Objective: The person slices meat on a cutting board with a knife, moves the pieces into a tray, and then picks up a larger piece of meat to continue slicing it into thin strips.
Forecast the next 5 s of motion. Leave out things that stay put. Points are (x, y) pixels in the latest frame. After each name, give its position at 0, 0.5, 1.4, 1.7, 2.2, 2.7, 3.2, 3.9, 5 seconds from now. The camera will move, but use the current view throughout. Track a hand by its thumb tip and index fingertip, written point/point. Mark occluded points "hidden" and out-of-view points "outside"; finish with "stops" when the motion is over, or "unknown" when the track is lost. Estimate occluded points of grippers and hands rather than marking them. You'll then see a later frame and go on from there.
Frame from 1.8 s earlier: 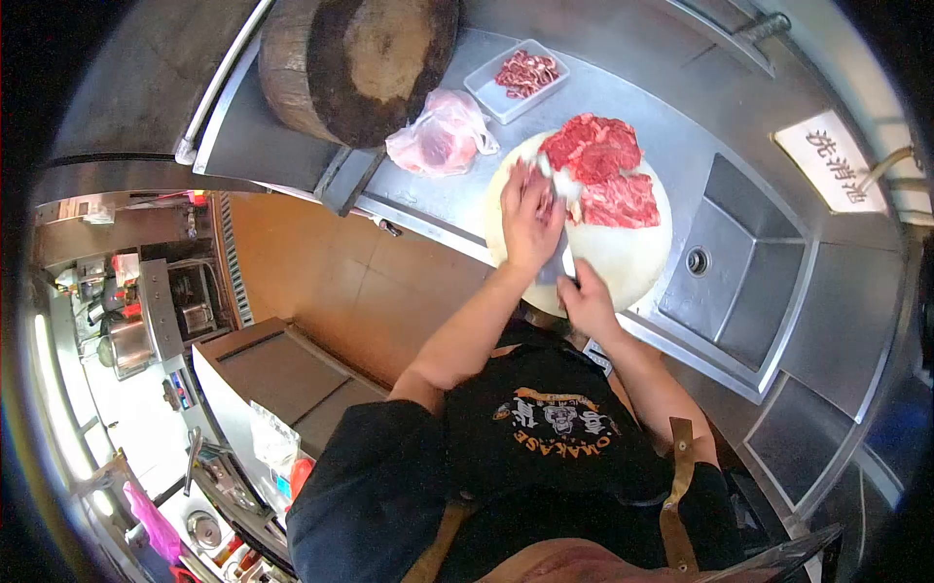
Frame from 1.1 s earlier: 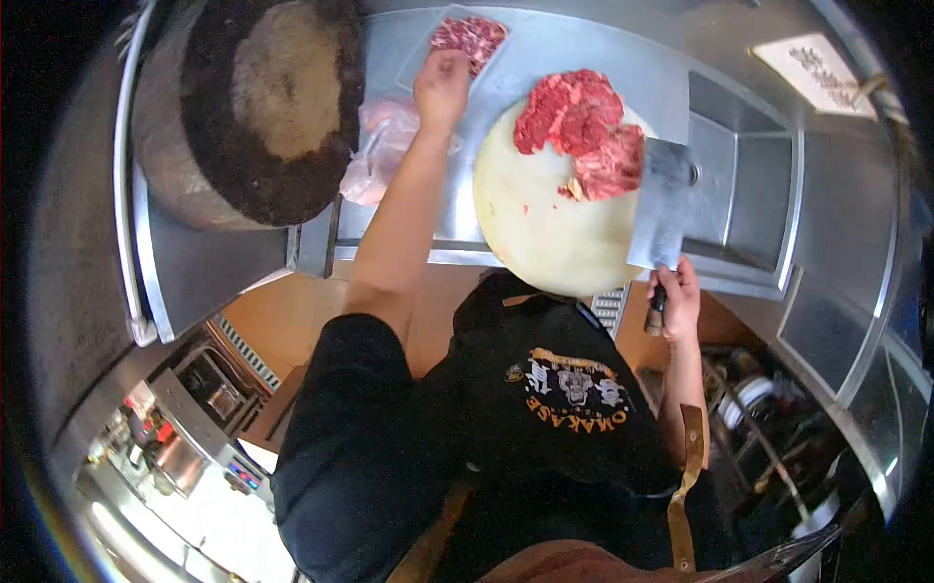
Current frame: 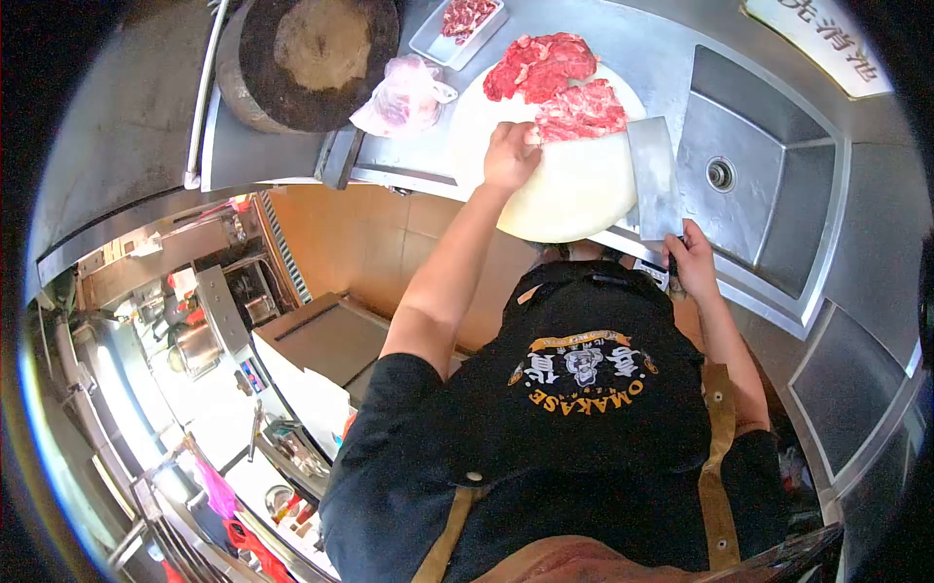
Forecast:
steel cleaver with dark handle: (655, 188) (630, 199) (578, 210) (611, 220) (621, 208) (643, 202) (610, 211) (505, 203) (591, 190)
marbled slab of beef with fatty side: (581, 112) (581, 112) (581, 112) (581, 112) (581, 112) (589, 110) (520, 124) (421, 214) (495, 189)
small scrap of pale fat: (531, 137) (510, 157) (468, 141) (467, 117) (466, 140) hidden hidden hidden hidden
left hand: (534, 145)/(530, 127) (518, 161)/(513, 152) (471, 145)/(469, 136) (471, 120)/(468, 110) (467, 145)/(464, 132) (567, 132)/(569, 125) (503, 131)/(511, 122) (415, 228)/(415, 205) (538, 195)/(519, 176)
right hand: (665, 236)/(665, 231) (648, 250)/(647, 237) (614, 276)/(615, 262) (619, 285)/(625, 277) (623, 254)/(624, 250) (657, 248)/(655, 242) (653, 255)/(650, 232) (549, 225)/(542, 208) (620, 234)/(621, 218)

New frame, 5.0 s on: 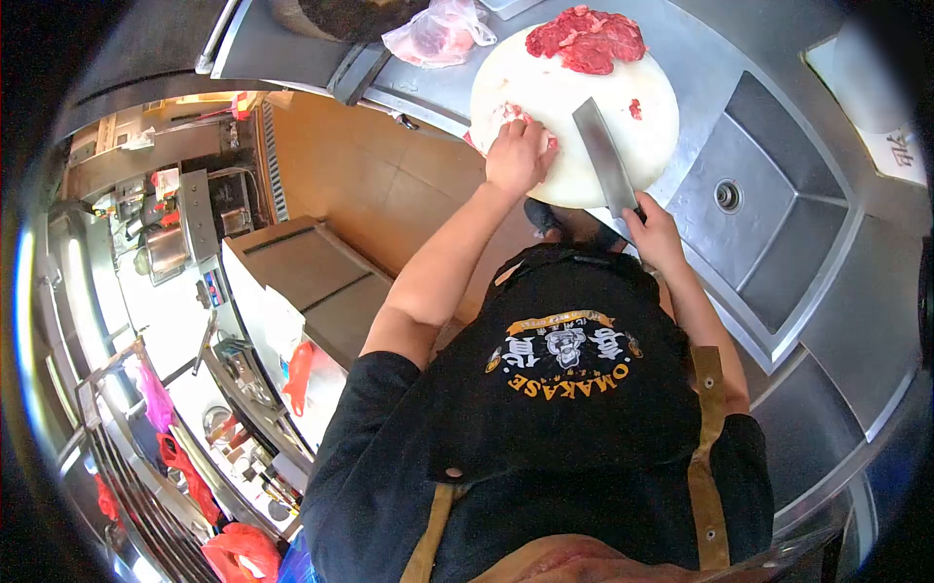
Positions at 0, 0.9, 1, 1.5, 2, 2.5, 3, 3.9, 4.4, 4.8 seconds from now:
steel cleaver with dark handle: (606, 163) (573, 172) (570, 168) (550, 151) (553, 156) (621, 152) (610, 153) (599, 153) (593, 153) (626, 169)
small scrap of pale fat: hidden hidden hidden hidden hidden hidden (421, 129) (417, 522) hidden hidden
strip of fat and sinew trimming: hidden (502, 127) (503, 127) (511, 135) (526, 133) (497, 76) (419, 133) (419, 520) hidden hidden
left hand: (552, 153)/(538, 130) (514, 132)/(501, 124) (513, 130)/(500, 123) (519, 140)/(507, 126) (525, 143)/(526, 129) (498, 85)/(495, 70) (394, 125)/(420, 109) (425, 526)/(422, 517) (463, 317)/(462, 310) (501, 153)/(517, 124)
right hand: (624, 213)/(628, 198) (601, 214)/(598, 204) (600, 212)/(599, 196) (575, 185)/(573, 175) (583, 181)/(571, 172) (642, 199)/(633, 187) (634, 191)/(633, 175) (487, 192)/(485, 170) (614, 206)/(616, 190) (643, 228)/(639, 214)

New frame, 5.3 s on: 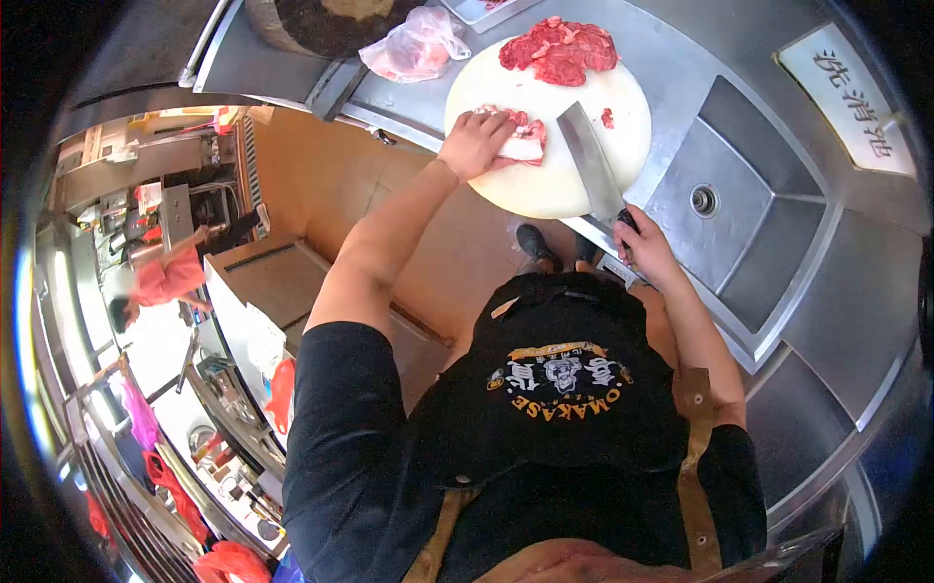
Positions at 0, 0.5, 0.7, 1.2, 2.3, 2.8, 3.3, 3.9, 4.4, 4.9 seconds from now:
steel cleaver with dark handle: (593, 168) (585, 173) (590, 170) (600, 149) (543, 134) (522, 92) (552, 141) (562, 148) (544, 121) (510, 89)
marbled slab of beef with fatty side: (509, 137) (500, 119) (495, 114) (533, 166) stops
left hand: (507, 160)/(515, 122) (481, 135)/(497, 105) (484, 117)/(501, 97) (518, 157)/(508, 154) (542, 161)/(540, 137) stops
right hand: (615, 223)/(612, 216) (597, 231)/(597, 219) (608, 227)/(610, 210) (631, 211)/(630, 187) (591, 178)/(587, 164) (563, 123)/(559, 113) (603, 185)/(597, 171) (615, 193)/(608, 177) (593, 156)/(585, 141) (547, 115)/(544, 106)

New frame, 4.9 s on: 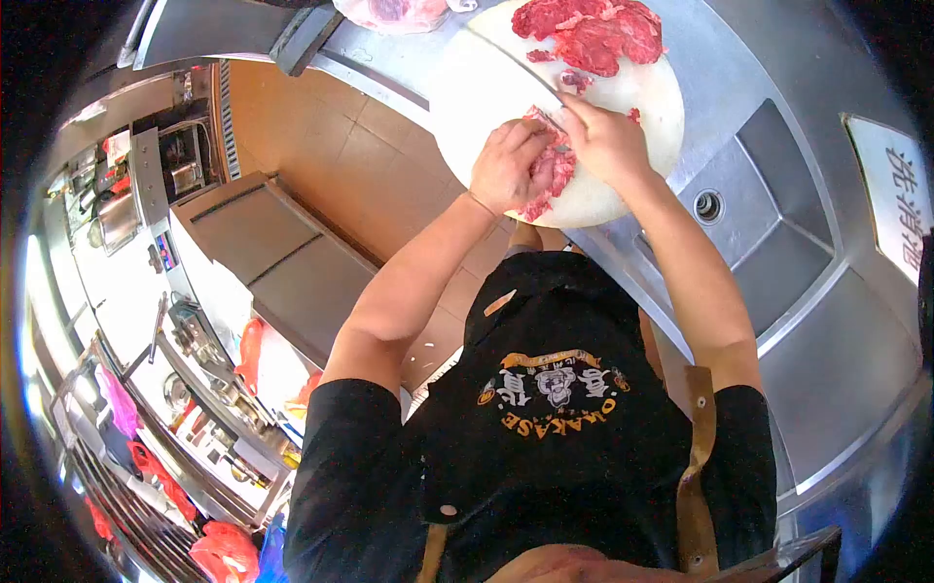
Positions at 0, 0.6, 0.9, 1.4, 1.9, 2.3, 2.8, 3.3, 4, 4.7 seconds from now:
steel cleaver with dark handle: (522, 69) (510, 85) (555, 148) (529, 54) (501, 91) (563, 162) (553, 151) (533, 85) (548, 91) (548, 159)
pile of thin marbled beef strips: (576, 80) (576, 80) (576, 80) (586, 90) stops
right hand: (565, 113)/(562, 97) (565, 132)/(561, 118) (616, 215)/(611, 191) (573, 103)/(570, 82) (551, 131)/(545, 113) (619, 226)/(611, 200) (613, 210)/(607, 184) (567, 137)/(562, 117) (588, 147)/(580, 125) (617, 214)/(609, 186)

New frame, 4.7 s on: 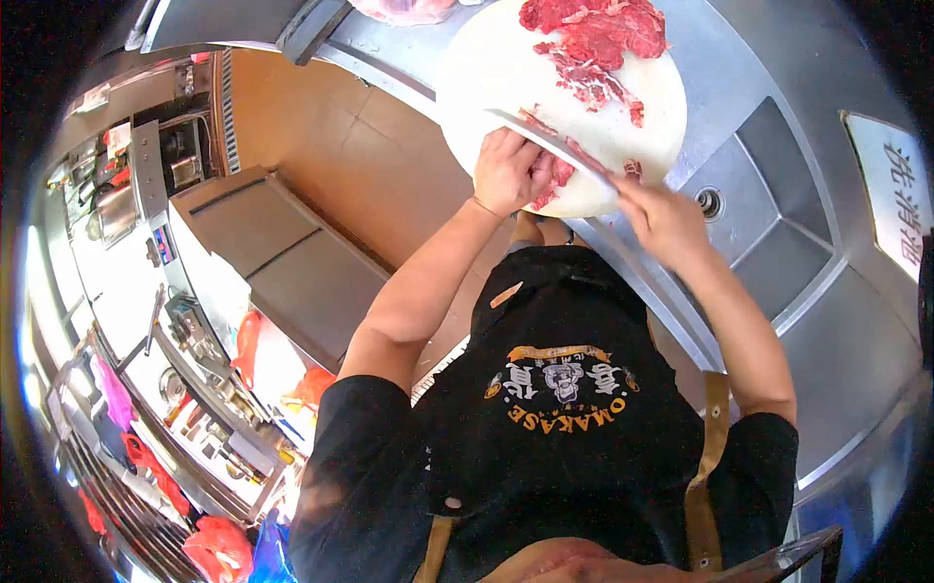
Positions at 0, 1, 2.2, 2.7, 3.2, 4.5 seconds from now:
steel cleaver with dark handle: (555, 147) (548, 144) (524, 75) (587, 102) (546, 151) (523, 130)
left hand: (545, 158)/(549, 144) (541, 159)/(546, 145) (545, 164)/(540, 145) (550, 182)/(544, 140) (542, 167)/(543, 142) (539, 165)/(544, 144)
right hand: (622, 202)/(614, 175) (609, 200)/(601, 176) (572, 120)/(571, 103) (623, 162)/(622, 144) (605, 219)/(599, 197) (582, 187)/(577, 162)

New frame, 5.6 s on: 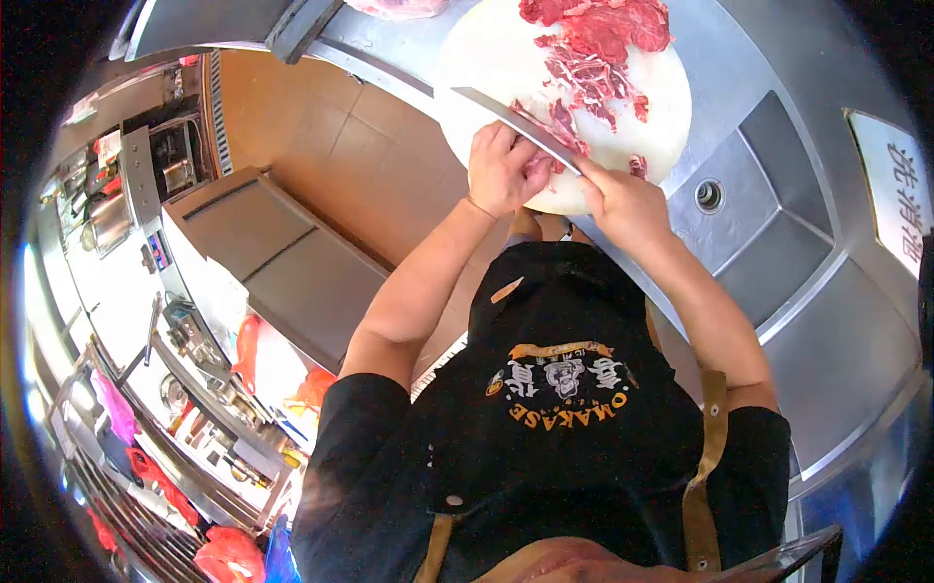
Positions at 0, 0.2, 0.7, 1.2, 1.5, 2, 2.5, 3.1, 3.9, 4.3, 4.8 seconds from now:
steel cleaver with dark handle: (522, 127) (560, 157) (546, 94) (534, 140) (490, 102) (555, 160) (514, 127) (540, 153) (546, 131) (519, 138) (514, 56)
right hand: (586, 188)/(579, 164) (612, 220)/(607, 189) (590, 145)/(589, 126) (591, 200)/(585, 171) (541, 139)/(538, 119) (613, 223)/(611, 197) (571, 177)/(566, 152) (599, 215)/(593, 189) (597, 182)/(592, 158) (582, 198)/(576, 171) (560, 114)/(557, 93)

